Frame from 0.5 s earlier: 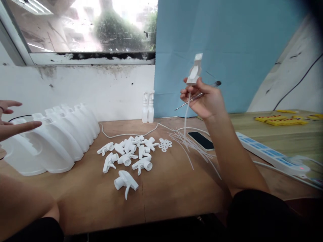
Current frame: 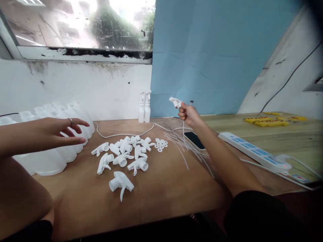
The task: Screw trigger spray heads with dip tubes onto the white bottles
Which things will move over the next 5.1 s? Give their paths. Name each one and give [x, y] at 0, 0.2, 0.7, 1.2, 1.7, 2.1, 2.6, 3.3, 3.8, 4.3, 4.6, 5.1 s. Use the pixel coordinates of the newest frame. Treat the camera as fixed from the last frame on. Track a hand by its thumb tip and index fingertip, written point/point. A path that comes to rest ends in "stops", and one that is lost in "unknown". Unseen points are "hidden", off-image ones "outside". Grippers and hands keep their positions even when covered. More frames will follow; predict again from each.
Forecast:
white trigger spray head: [176, 103] [172, 112] [172, 115] [159, 108] [127, 145] [127, 142] [134, 134] [131, 125] [130, 124] [132, 121] [133, 123] [131, 126]
small screwdriver: [191, 104] [185, 112] [182, 117] [172, 110] [166, 124] [159, 137] [143, 136] [164, 128] [152, 133] [157, 131] [161, 132] [161, 129]
left hand: [86, 139]/[86, 126] [91, 141]/[93, 130] [95, 147]/[102, 134] [128, 125]/[131, 114] [141, 121]/[136, 123] [133, 121]/[125, 124] [132, 118]/[136, 124] [134, 115]/[131, 123] [133, 114]/[131, 121] [135, 114]/[131, 121] [136, 116]/[133, 122] [138, 118]/[136, 128]
right hand: [181, 103]/[180, 108] [176, 111]/[177, 115] [175, 117]/[174, 118] [163, 106]/[163, 112] [156, 111]/[149, 123] [139, 137]/[148, 144] [138, 138]/[134, 133] [154, 125]/[153, 129] [149, 131]/[147, 137] [151, 126]/[157, 133] [151, 126]/[158, 132] [149, 123]/[151, 128]

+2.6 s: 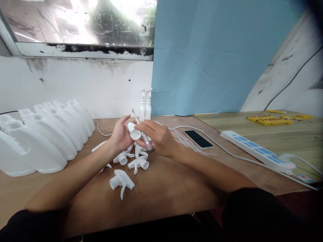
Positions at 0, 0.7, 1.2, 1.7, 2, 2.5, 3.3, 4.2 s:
white trigger spray head: [134, 132] [131, 123] [130, 121] [132, 119] [133, 121] [131, 124] [130, 128] hidden
small screwdriver: [143, 134] [165, 126] [152, 131] [158, 129] [162, 130] [161, 127] [159, 126] [159, 120]
left hand: [132, 116]/[136, 122] [134, 112]/[132, 121] [133, 111]/[131, 119] [135, 112]/[131, 119] [137, 114]/[133, 120] [138, 116]/[136, 126] [137, 130]/[131, 132] [133, 140]/[129, 139]
right hand: [138, 136]/[134, 131] [155, 123]/[154, 127] [149, 129]/[147, 135] [151, 124]/[157, 131] [151, 124]/[159, 131] [149, 121]/[152, 126] [152, 129]/[155, 136] [154, 125]/[155, 129]

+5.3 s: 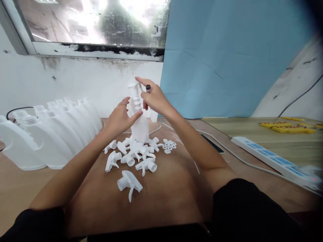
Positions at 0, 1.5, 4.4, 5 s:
white plastic bottle: [140, 125] [142, 110] [31, 173] [31, 173]
white trigger spray head: [135, 89] [154, 80] [192, 116] [129, 147]
small screwdriver: [148, 88] [167, 90] [203, 120] hidden
left hand: [141, 112]/[133, 100] [145, 118]/[138, 105] unknown
right hand: [142, 94]/[134, 78] [143, 88]/[149, 93] [194, 117]/[190, 120] [141, 153]/[136, 149]

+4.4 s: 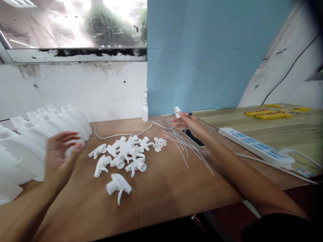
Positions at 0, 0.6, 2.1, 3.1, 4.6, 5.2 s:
white trigger spray head: [178, 112] [112, 151] [105, 148] [104, 155] [109, 153] hidden
small screwdriver: [188, 116] hidden [133, 158] [128, 155] [154, 110] [147, 94]
right hand: [179, 114]/[176, 116] [125, 155]/[121, 151] [124, 158]/[128, 161] [124, 161]/[115, 159] [148, 114]/[148, 116] [142, 95]/[142, 96]

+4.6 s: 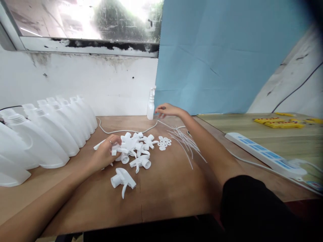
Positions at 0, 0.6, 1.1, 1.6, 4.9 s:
white plastic bottle: [150, 110] [150, 108] [104, 127] [107, 135] hidden
white trigger spray head: [152, 92] [151, 91] [91, 81] [89, 102] [188, 108]
small screwdriver: [161, 109] [156, 91] [116, 106] [114, 111] [209, 112]
left hand: [121, 150]/[122, 145] [125, 157]/[125, 149] [119, 141]/[99, 120] [112, 137]/[105, 126] unknown
right hand: [156, 112]/[155, 114] [150, 92]/[150, 93] [88, 101]/[104, 104] [89, 120]/[105, 109] [192, 110]/[192, 113]

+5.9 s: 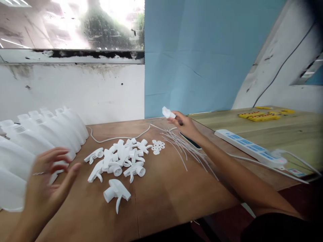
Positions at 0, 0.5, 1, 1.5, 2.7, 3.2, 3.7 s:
white trigger spray head: [168, 113] [119, 162] [111, 163] [109, 161] [105, 157] [102, 153] [109, 162]
small screwdriver: [180, 121] [138, 158] [141, 152] hidden [134, 163] [132, 151] [156, 135]
left hand: [87, 160]/[79, 149] [120, 155]/[125, 157] [112, 154]/[115, 159] [109, 153]/[111, 157] [106, 149]/[110, 154] [109, 152]/[111, 150] [114, 165]/[117, 156]
right hand: [170, 119]/[168, 115] [124, 168]/[117, 157] [125, 158]/[123, 161] [126, 167]/[128, 168] [123, 166]/[112, 168] [121, 155]/[113, 159] [150, 143]/[151, 145]

